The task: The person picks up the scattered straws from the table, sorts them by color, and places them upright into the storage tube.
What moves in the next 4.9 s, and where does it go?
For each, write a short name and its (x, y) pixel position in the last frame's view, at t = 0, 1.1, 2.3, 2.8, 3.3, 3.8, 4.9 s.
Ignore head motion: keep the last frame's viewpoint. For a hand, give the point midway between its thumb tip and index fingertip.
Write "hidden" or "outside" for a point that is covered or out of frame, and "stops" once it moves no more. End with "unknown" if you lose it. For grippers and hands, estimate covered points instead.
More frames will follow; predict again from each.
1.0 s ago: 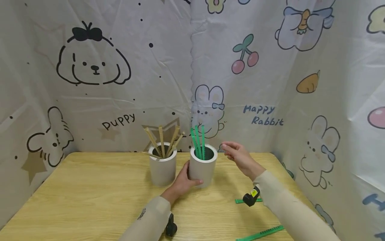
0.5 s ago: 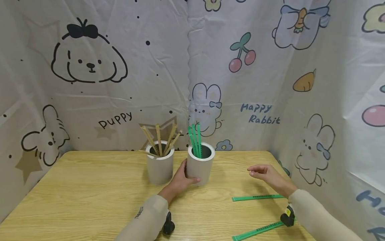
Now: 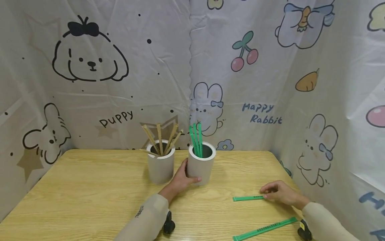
green wrapped straw: (259, 197) (244, 121) hidden hidden hidden hidden hidden
green wrapped straw: (265, 229) (265, 229) (265, 229) (265, 229) (265, 229) (266, 229) (242, 123)
right hand: (259, 192) (237, 127) (236, 174) (248, 199) (259, 223) (260, 226) (238, 123)

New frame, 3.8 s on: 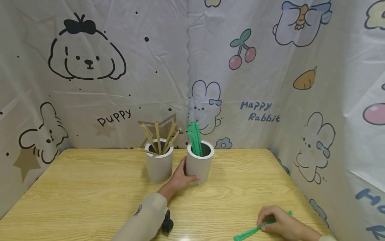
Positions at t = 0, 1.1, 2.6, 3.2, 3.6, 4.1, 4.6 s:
green wrapped straw: (263, 226) (239, 121) hidden hidden hidden hidden hidden
right hand: (257, 223) (236, 122) (215, 144) (217, 149) (218, 153) (218, 160) (217, 167)

